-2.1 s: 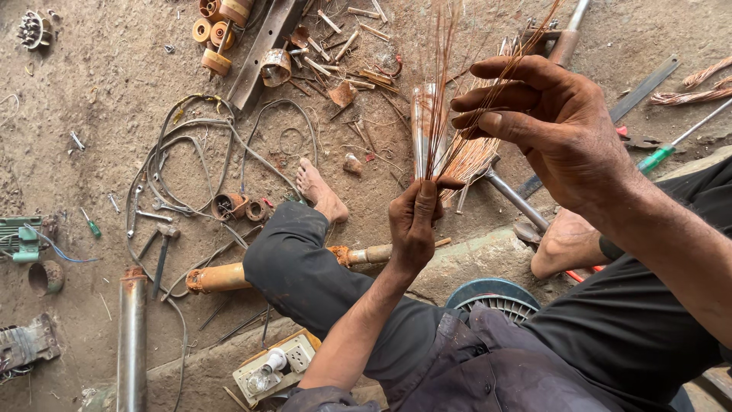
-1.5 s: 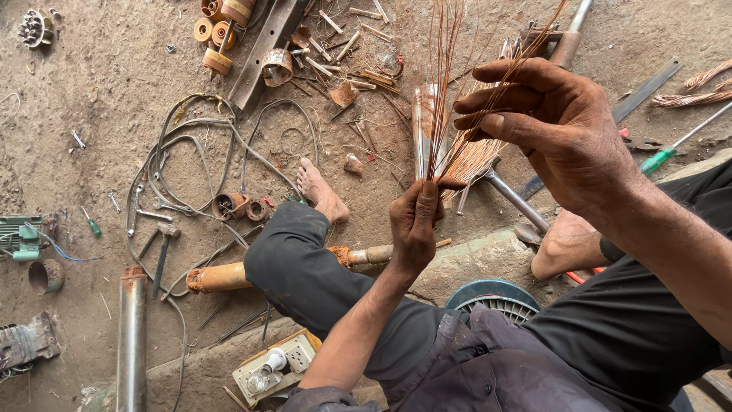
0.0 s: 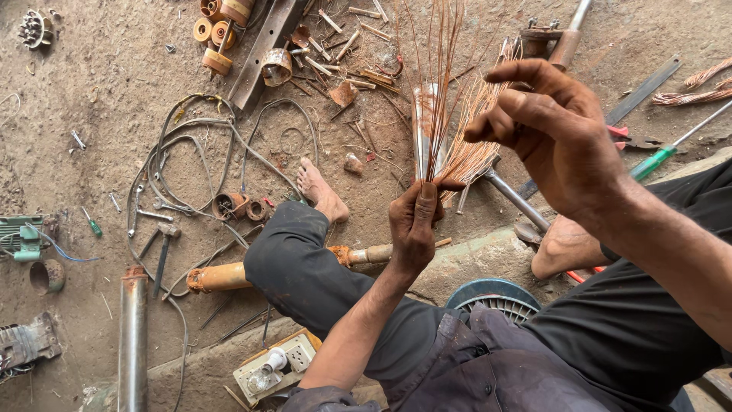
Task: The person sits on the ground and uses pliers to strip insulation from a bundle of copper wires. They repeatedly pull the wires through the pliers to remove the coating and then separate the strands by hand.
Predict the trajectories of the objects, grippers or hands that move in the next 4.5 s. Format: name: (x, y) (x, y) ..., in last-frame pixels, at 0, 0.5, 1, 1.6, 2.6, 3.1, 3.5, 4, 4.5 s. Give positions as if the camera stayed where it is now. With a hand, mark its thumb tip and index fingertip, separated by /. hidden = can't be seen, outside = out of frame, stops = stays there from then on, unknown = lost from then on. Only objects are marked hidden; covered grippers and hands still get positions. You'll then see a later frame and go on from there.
right hand: (508, 104)/(492, 79) (473, 138)/(456, 120) (463, 155)/(460, 134) (469, 153)/(459, 131) (467, 144)/(466, 135) (470, 143)/(467, 131) (467, 144)/(454, 128) (463, 145)/(451, 127) (467, 152)/(465, 138)

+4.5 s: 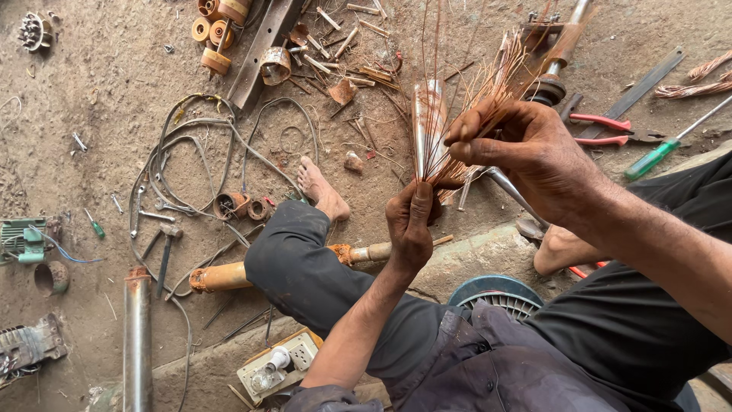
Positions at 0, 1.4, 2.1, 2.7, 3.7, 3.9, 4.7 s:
left hand: (423, 187)/(453, 184) (418, 187)/(444, 178) (436, 183)/(460, 174) stops
right hand: (468, 151)/(466, 135) (478, 124)/(476, 105) (461, 157)/(450, 129) (462, 151)/(456, 138) (465, 142)/(456, 136) (464, 143)/(457, 138) (469, 146)/(468, 128)

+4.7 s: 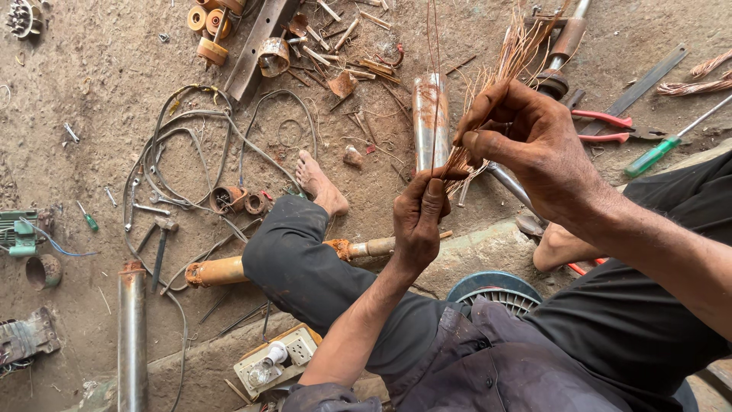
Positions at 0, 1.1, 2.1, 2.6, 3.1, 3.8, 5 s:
bundle of copper wire strands: (460, 154) (457, 153) (456, 154) (456, 144) (462, 139) (464, 144) (483, 136)
left hand: (436, 183)/(459, 171) (436, 183)/(458, 172) (435, 182)/(455, 171) (430, 178)/(449, 166) (431, 176)/(448, 160) (439, 176)/(458, 161) (446, 183)/(468, 170)
right hand: (471, 139)/(470, 121) (459, 146)/(448, 95) (463, 147)/(451, 96) (479, 142)/(463, 107) (487, 133)/(484, 118) (482, 138)/(469, 117) (520, 96)/(536, 47)

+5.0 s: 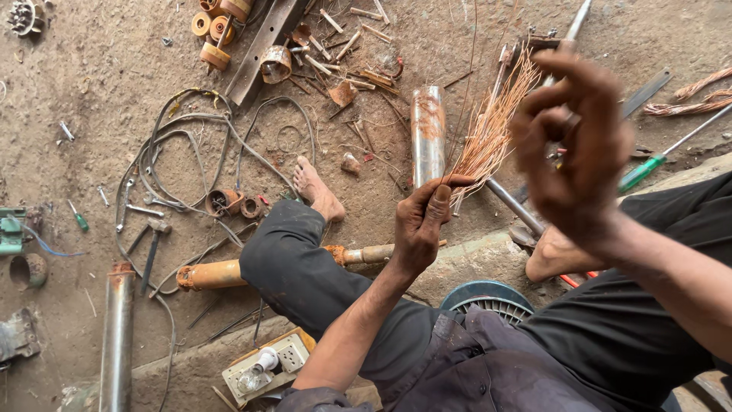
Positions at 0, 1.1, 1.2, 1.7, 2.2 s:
bundle of copper wire strands: (483, 147) (480, 144) (473, 143) (455, 150) (463, 125)
left hand: (445, 191)/(466, 179) (438, 182)/(457, 176) (435, 176)/(452, 171) (429, 173)/(448, 169) (423, 171)/(441, 156)
right hand: (522, 110)/(540, 65) (518, 120)/(521, 81) (489, 153)/(490, 117) (450, 260)/(445, 234) (427, 211)/(426, 196)

